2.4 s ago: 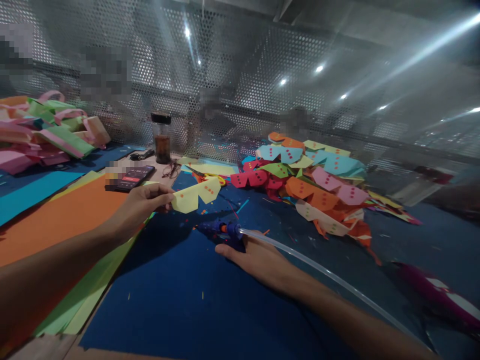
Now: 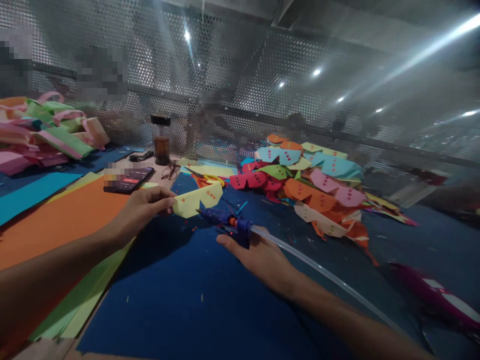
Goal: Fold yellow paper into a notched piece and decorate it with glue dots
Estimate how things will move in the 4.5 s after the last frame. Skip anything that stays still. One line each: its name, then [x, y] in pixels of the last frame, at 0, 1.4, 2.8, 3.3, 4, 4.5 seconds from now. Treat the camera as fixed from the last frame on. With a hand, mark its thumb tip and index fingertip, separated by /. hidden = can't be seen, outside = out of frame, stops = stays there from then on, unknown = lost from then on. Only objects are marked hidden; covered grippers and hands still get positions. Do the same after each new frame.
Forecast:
yellow paper glasses with orange dots: [198, 198] [204, 207] [197, 196] [196, 195] [204, 206] [205, 207]
blue hot glue gun: [228, 223] [220, 231] [222, 233] [225, 230] [223, 228] [221, 230]
left hand: [181, 200]/[179, 201] [186, 207]/[184, 209] [179, 198]/[177, 199] [179, 198]/[177, 198] [186, 207]/[183, 209] [186, 207]/[184, 209]
right hand: [219, 233]/[222, 235] [214, 242]/[229, 249] [215, 245]/[217, 240] [216, 241]/[219, 233] [214, 239]/[225, 244] [214, 241]/[226, 247]

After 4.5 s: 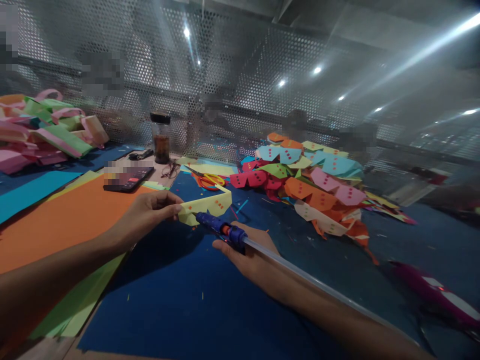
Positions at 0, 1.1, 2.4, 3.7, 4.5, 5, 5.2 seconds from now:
yellow paper glasses with orange dots: [205, 206] [189, 187] [199, 198] [205, 207] stops
blue hot glue gun: [221, 229] [230, 215] [232, 223] [221, 235] stops
left hand: [187, 206]/[185, 208] [171, 189]/[169, 193] [182, 201]/[180, 202] [187, 206]/[184, 208] stops
right hand: [215, 240]/[227, 246] [223, 223]/[223, 221] [221, 235]/[229, 239] [222, 249]/[227, 247] stops

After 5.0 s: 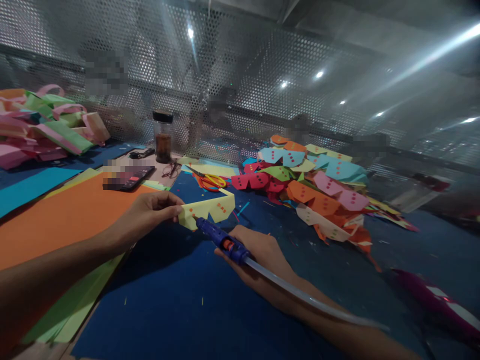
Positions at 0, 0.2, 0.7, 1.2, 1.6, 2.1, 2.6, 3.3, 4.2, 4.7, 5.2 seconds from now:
yellow paper glasses with orange dots: [207, 209] [207, 209] [205, 204] [205, 205] [206, 205] [206, 205] [206, 205] [205, 205] [204, 203] [190, 185] [182, 177]
blue hot glue gun: [221, 239] [220, 238] [223, 239] [223, 238] [222, 238] [222, 238] [221, 238] [221, 238] [228, 233] [244, 213] [236, 213]
left hand: [187, 208]/[185, 210] [187, 209]/[185, 211] [183, 205]/[182, 206] [185, 205]/[183, 206] [185, 206]/[183, 207] [185, 205]/[183, 207] [185, 205]/[183, 206] [186, 206]/[184, 207] [185, 203]/[183, 205] [174, 190]/[169, 194] [166, 184]/[160, 185]
right hand: [224, 251]/[229, 253] [222, 252]/[229, 253] [221, 253]/[229, 251] [222, 252]/[230, 251] [223, 251]/[231, 252] [225, 252]/[232, 252] [225, 251]/[233, 252] [225, 249]/[233, 252] [223, 246]/[238, 254] [232, 223]/[232, 222] [228, 222]/[227, 221]

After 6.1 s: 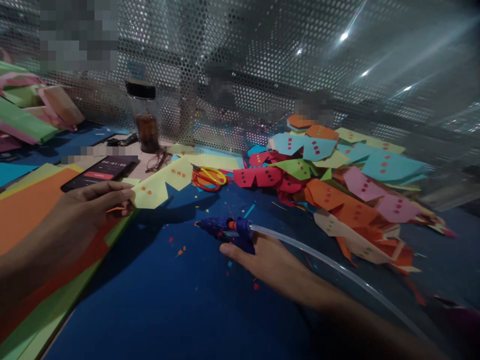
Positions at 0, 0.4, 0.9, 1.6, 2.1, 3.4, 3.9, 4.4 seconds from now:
yellow paper glasses with orange dots: [163, 181] [165, 182] [172, 194] [189, 228] [192, 228] [193, 230] [192, 227] [186, 223]
blue hot glue gun: [228, 230] [231, 228] [239, 233] [224, 292] [221, 286] [220, 284] [225, 291] [270, 270]
left hand: [136, 196]/[133, 193] [139, 197]/[136, 194] [146, 201]/[143, 203] [158, 230]/[158, 229] [158, 230]/[158, 229] [160, 232]/[158, 232] [159, 229]/[158, 229] [156, 229]/[155, 225]
right hand: [222, 244]/[224, 246] [223, 240]/[225, 239] [222, 252]/[226, 247] [212, 315]/[242, 319] [216, 307]/[233, 308] [219, 302]/[233, 306] [214, 313]/[233, 311] [245, 287]/[254, 283]

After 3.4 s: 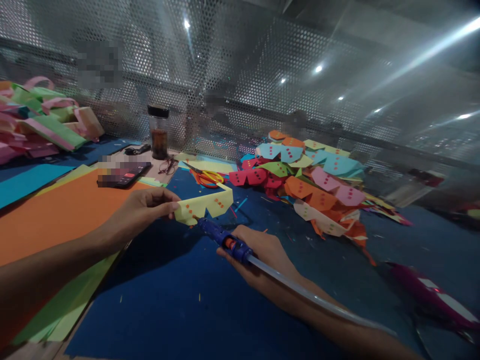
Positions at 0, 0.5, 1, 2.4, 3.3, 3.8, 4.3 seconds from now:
yellow paper glasses with orange dots: [205, 205] [204, 203] [200, 199] [199, 197] [200, 202] [204, 205] [210, 213]
blue hot glue gun: [224, 239] [229, 236] [261, 221] [284, 237] [266, 214] [265, 215] [281, 225]
right hand: [224, 252]/[234, 254] [222, 248]/[234, 253] [241, 229]/[248, 234] [275, 239]/[274, 226] [255, 222]/[260, 211] [260, 225]/[261, 213] [246, 208]/[241, 200]

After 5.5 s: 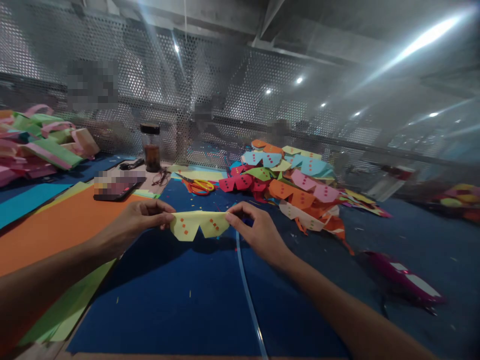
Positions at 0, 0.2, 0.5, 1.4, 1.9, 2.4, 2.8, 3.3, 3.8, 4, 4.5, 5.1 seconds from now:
yellow paper glasses with orange dots: [199, 223] [199, 224] [199, 227] [196, 222] [201, 226] [200, 223] [197, 225] [202, 226] [203, 228] [206, 233] [203, 236] [201, 232]
left hand: [176, 215]/[174, 216] [176, 217]/[174, 218] [176, 218]/[173, 219] [175, 211]/[176, 209] [172, 207]/[177, 203] [176, 215]/[182, 216] [184, 227]/[190, 217] [201, 226]/[205, 220] [194, 223]/[198, 226] [194, 224]/[197, 229] [187, 222]/[195, 226] [201, 234]/[202, 236]
right hand: [227, 214]/[226, 218] [226, 214]/[225, 219] [225, 216]/[225, 221] [226, 216]/[219, 213] [226, 213]/[220, 210] [227, 212]/[222, 209] [223, 214]/[218, 211] [223, 217]/[218, 213] [231, 214]/[218, 202] [230, 215]/[216, 206] [222, 224]/[218, 224] [216, 231]/[213, 230]

